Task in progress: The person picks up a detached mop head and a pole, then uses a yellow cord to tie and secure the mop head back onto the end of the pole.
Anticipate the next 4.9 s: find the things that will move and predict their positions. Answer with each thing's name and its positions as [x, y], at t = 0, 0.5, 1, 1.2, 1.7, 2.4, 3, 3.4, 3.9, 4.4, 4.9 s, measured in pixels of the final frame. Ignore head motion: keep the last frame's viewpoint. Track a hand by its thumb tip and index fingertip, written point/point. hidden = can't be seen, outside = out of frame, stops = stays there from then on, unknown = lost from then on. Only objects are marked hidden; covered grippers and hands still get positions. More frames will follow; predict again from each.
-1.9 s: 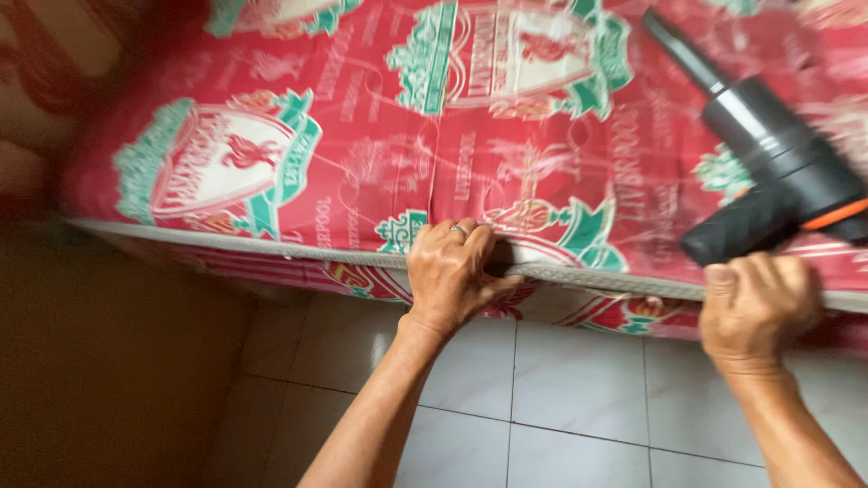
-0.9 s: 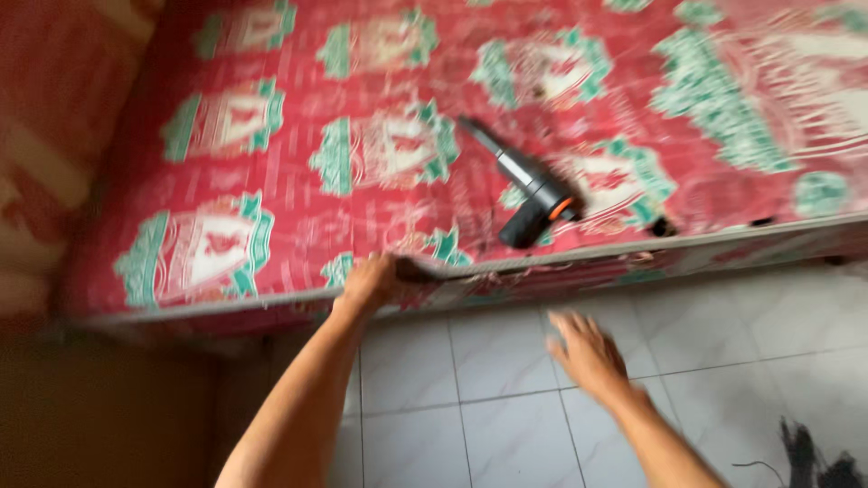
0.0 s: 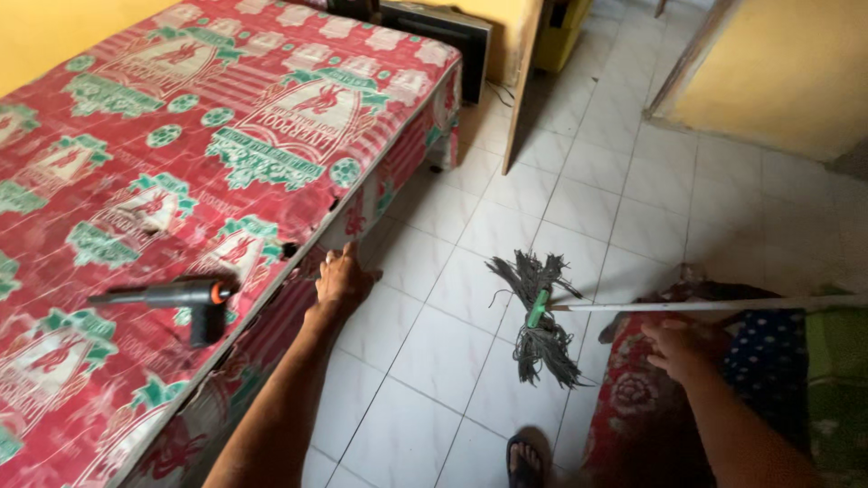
string mop with white pole, green clamp and yellow cord loop: [651, 308] [666, 317] [650, 306] [633, 281] [477, 133] [398, 189] [372, 329] outside outside outside outside
left hand: [378, 275]/[353, 243] [464, 221]/[440, 187] [507, 229]/[487, 204] [543, 202]/[520, 180] outside/[459, 8] [388, 150]/[390, 160] [350, 253]/[335, 245] outside outside unknown
right hand: [641, 323]/[646, 324] [742, 308]/[740, 311] [719, 277]/[714, 279] [648, 249]/[642, 251] [460, 173]/[462, 175] [407, 216]/[394, 221] [367, 396]/[366, 391] outside outside outside outside

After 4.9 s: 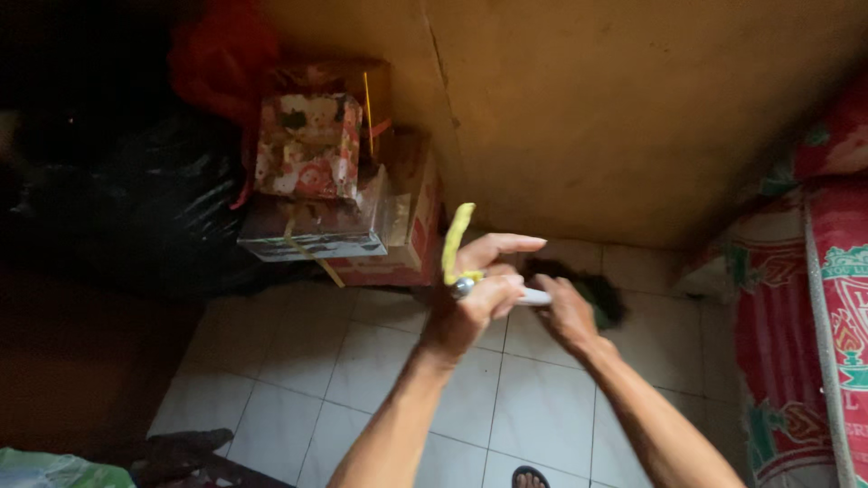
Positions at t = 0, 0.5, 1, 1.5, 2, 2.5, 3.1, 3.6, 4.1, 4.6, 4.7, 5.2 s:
string mop with white pole, green clamp and yellow cord loop: [540, 297] [546, 355] [312, 445] [506, 422] [643, 467] [331, 474] outside outside outside outside outside outside
left hand: [508, 285]/[534, 255] [492, 330]/[520, 312] [214, 469]/[253, 433] [460, 411]/[485, 383] [603, 443]/[630, 438] outside outside outside outside outside outside outside
right hand: [536, 310]/[535, 284] [537, 349]/[537, 333] [321, 420]/[314, 406] [500, 406]/[490, 385] [630, 448]/[628, 433] [347, 426]/[346, 413] outside outside outside outside outside outside

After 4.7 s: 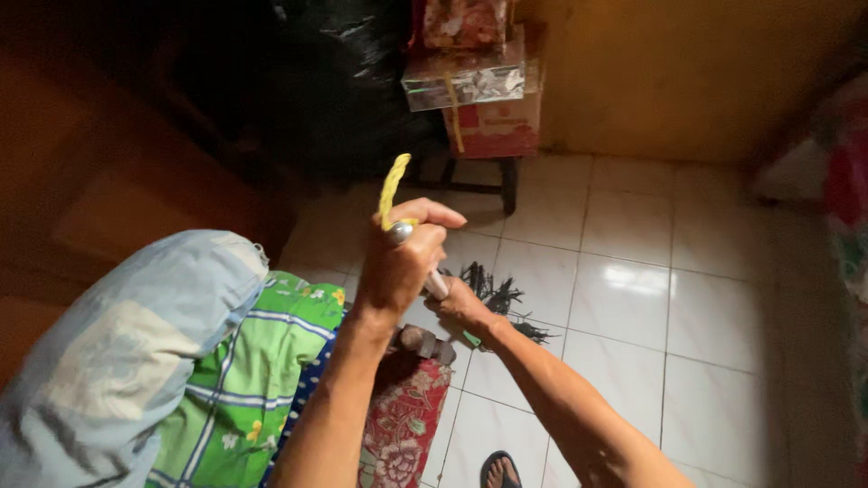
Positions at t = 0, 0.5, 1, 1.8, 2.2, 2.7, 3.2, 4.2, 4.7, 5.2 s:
string mop with white pole, green clamp and yellow cord loop: [439, 287] [659, 362] [846, 454] [491, 417] [511, 446] outside outside outside outside outside
left hand: [436, 232]/[461, 223] [695, 312]/[731, 301] [860, 388]/outside [497, 419]/[531, 431] [519, 456]/[556, 441] outside outside outside outside outside
right hand: [425, 302]/[427, 299] [640, 369]/[629, 356] [797, 448]/[803, 445] [481, 395]/[473, 386] [496, 418]/[497, 418] outside outside/[597, 484] outside outside outside

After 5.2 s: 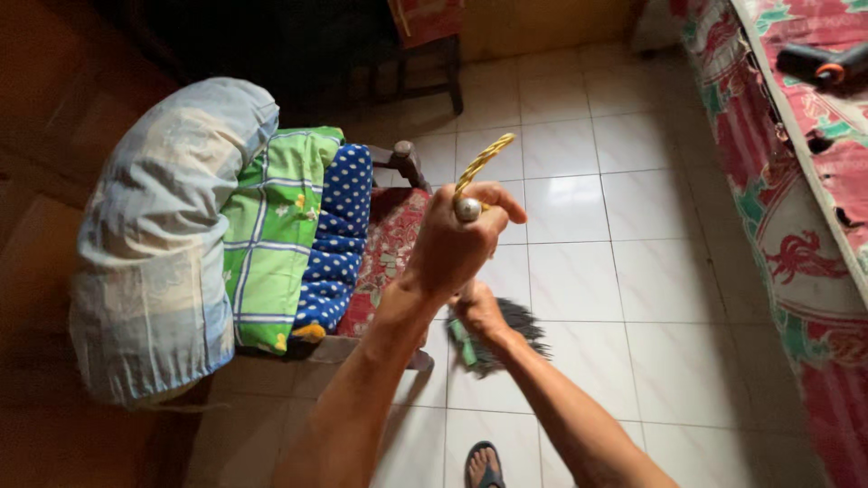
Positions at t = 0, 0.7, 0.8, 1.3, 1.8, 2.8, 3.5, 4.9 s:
string mop with white pole, green clamp and yellow cord loop: [468, 287] [822, 398] outside [725, 372] [542, 372] outside outside outside
left hand: [495, 218]/[520, 220] outside outside [759, 326]/[802, 341] [627, 346]/[663, 358] outside outside outside
right hand: [453, 296]/[456, 295] [763, 387]/[762, 370] [806, 418]/[803, 404] [689, 370]/[686, 360] [509, 360]/[509, 352] outside outside outside

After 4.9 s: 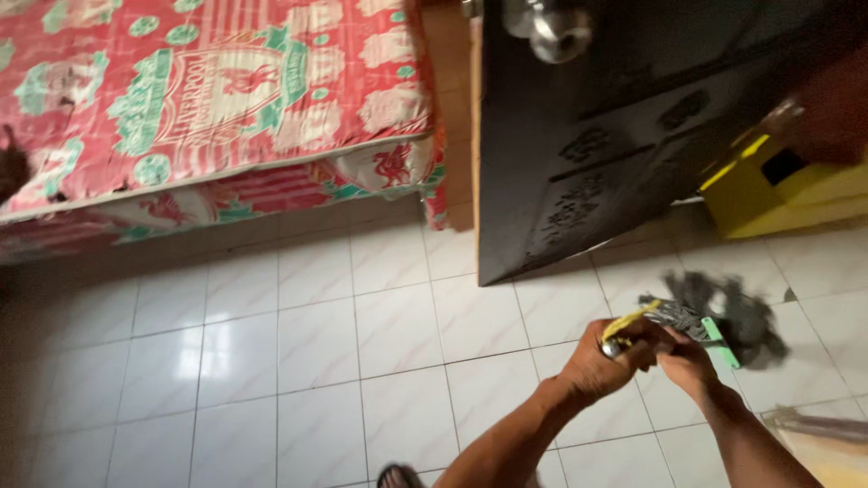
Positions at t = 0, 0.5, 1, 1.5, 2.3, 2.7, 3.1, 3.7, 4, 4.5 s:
string mop with white pole, green clamp and yellow cord loop: [671, 339] [464, 314] [353, 367] [607, 311] outside [865, 457] outside outside outside [746, 406]
left hand: [642, 344]/[652, 342] [442, 264]/[463, 249] [409, 315]/[428, 300] [664, 271]/[701, 266] outside outside outside outside outside outside
right hand: [648, 338]/[626, 320] [457, 324]/[457, 321] [346, 348]/[342, 338] [582, 300]/[590, 281] [818, 431]/[829, 414] [793, 405]/[772, 386] [720, 411]/[737, 410] outside outside [671, 359]/[696, 325]

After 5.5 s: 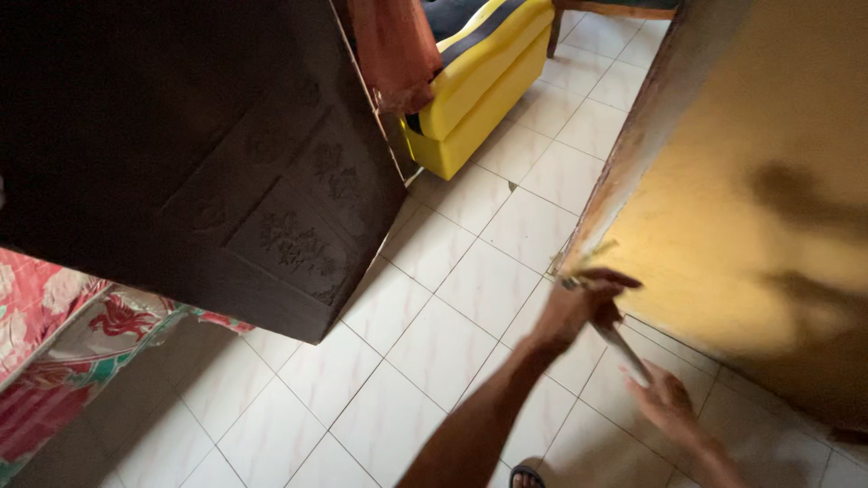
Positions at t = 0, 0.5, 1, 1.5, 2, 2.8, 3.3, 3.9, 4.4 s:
string mop with white pole, green clamp and yellow cord loop: [637, 371] [466, 231] [419, 200] [445, 175] [423, 169] [519, 158] [352, 217] [181, 245] [171, 277]
left hand: [611, 284]/[629, 283] [460, 181]/[477, 173] [384, 151]/[398, 141] [425, 142]/[417, 142] [410, 83]/[421, 78] [505, 103]/[514, 94] [324, 142]/[333, 128] [8, 75]/[24, 77] outside
right hand: [623, 375]/[624, 366] [454, 240]/[456, 238] [428, 215]/[421, 206] [442, 197]/[432, 188] [406, 213]/[402, 209] [513, 189]/[509, 185] [358, 258]/[353, 252] [200, 292]/[206, 294] [169, 313]/[153, 275]

